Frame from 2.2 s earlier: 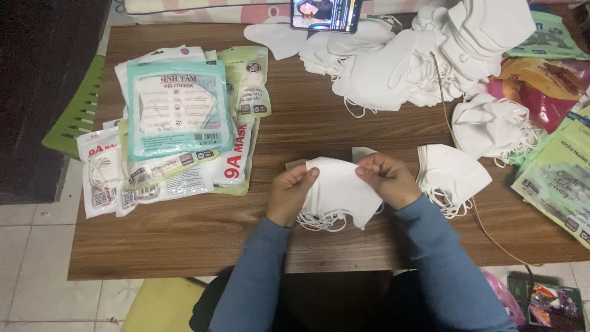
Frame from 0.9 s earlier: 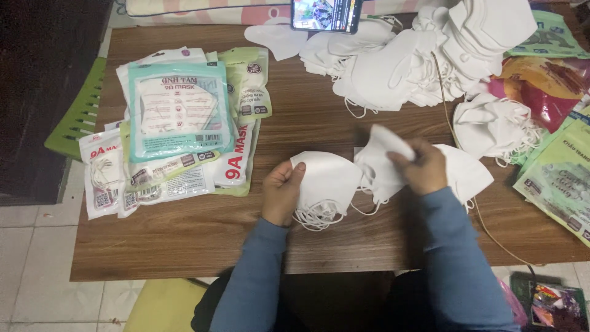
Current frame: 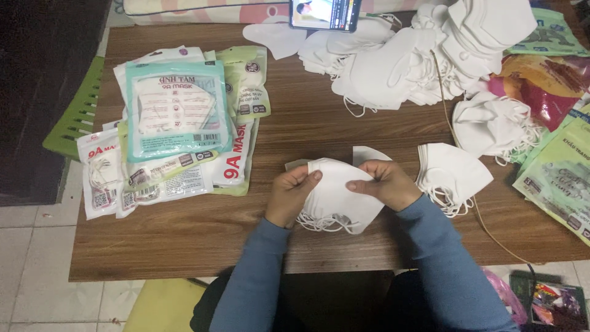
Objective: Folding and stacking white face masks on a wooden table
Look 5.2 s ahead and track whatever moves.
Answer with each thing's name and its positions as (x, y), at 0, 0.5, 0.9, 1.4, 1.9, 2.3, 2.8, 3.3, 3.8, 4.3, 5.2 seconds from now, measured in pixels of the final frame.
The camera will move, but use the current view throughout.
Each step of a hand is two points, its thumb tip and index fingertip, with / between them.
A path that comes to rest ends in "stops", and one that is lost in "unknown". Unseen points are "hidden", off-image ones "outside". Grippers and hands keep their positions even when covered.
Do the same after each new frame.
bunch of white face masks: (332, 194) (327, 187) (325, 181) (321, 182) (327, 191) (339, 197) (333, 194) (284, 160) (321, 177) (328, 186) (339, 196)
small stack of white face masks: (296, 164) (296, 164) (296, 164) (296, 164) (296, 164) (296, 164) (296, 164) (326, 180) (378, 169) (389, 169) (389, 169)
folded white face mask: (369, 155) (369, 155) (371, 169) (385, 159) (351, 191) (347, 197) hidden hidden hidden hidden hidden
folded white face mask: hidden hidden hidden hidden hidden hidden hidden hidden hidden (381, 163) (347, 195)
left hand: (323, 172)/(324, 168) (312, 168)/(313, 162) (301, 160)/(303, 156) (301, 163)/(302, 159) (319, 170)/(319, 163) (328, 178)/(328, 168) (324, 173)/(323, 167) (257, 151)/(259, 148) (300, 171)/(298, 151) (314, 177)/(316, 164) (323, 174)/(323, 166)
right hand: (346, 189)/(352, 183) (356, 167)/(359, 157) (373, 172)/(386, 152) (385, 160)/(397, 147) (349, 182)/(355, 180) (344, 188)/(350, 187) (342, 184)/(345, 179) (303, 215)/(307, 200) (379, 167)/(388, 167) (381, 167)/(396, 138) (350, 178)/(353, 171)

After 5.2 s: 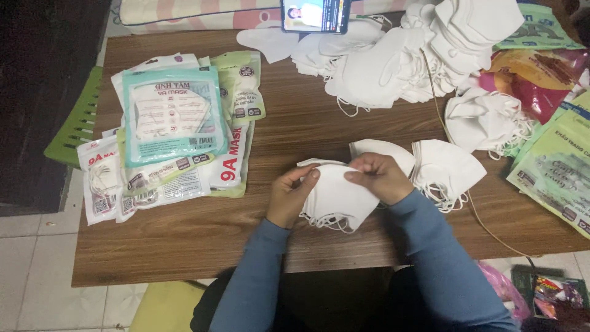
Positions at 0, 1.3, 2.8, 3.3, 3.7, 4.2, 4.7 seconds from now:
right hand: (345, 177)/(348, 170) (380, 166)/(395, 151) (358, 243)/(331, 230) unknown

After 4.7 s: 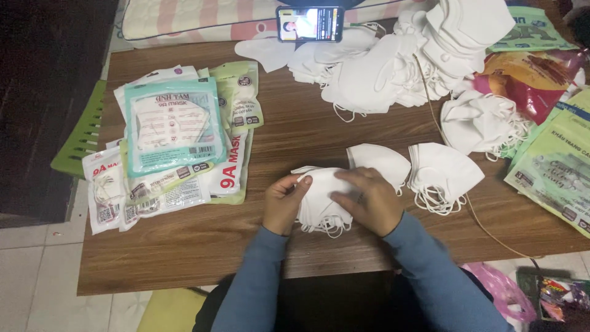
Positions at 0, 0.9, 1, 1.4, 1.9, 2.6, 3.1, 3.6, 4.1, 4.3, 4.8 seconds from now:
folded white face mask: hidden hidden hidden (371, 167) (372, 166) (381, 161) (335, 193) (329, 199) hidden hidden hidden
left hand: (312, 179)/(311, 177) (321, 185)/(317, 184) (323, 185)/(319, 184) (309, 179)/(304, 183) (310, 178)/(307, 182) (307, 178)/(304, 182) (304, 173)/(307, 179) (313, 178)/(312, 182) (303, 176)/(303, 180) stops
right hand: (334, 196)/(335, 174) (332, 191)/(333, 179) (331, 191)/(330, 178) (377, 170)/(386, 149) (376, 175)/(390, 151) (384, 160)/(393, 150) (342, 190)/(347, 183) (334, 194)/(339, 182) (375, 174)/(391, 147) (373, 174)/(391, 147) (376, 176)/(390, 153)

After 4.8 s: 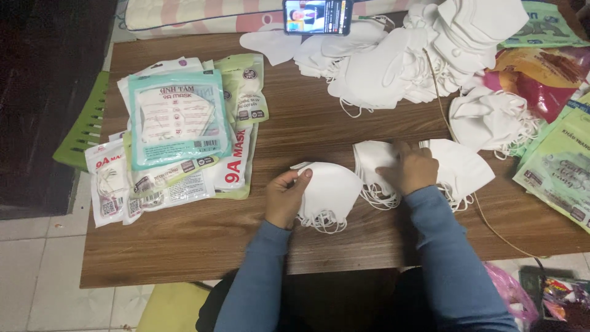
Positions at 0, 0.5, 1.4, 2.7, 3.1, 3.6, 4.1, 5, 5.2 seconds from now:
folded white face mask: (377, 162) (381, 164) (337, 196) hidden hidden hidden hidden hidden hidden
left hand: (311, 171)/(311, 175) (307, 171)/(307, 175) (319, 177)/(315, 176) (278, 153)/(304, 165) (282, 162)/(301, 174) (273, 168)/(293, 148) (316, 167)/(319, 175) (315, 154)/(328, 165) (314, 155)/(327, 165)
right hand: (382, 171)/(396, 148) (385, 161)/(395, 149) (342, 184)/(345, 172) (318, 202)/(322, 178) (321, 197)/(326, 174) (335, 199)/(332, 178) (344, 173)/(342, 152) (338, 183)/(335, 168) (338, 184)/(335, 167)

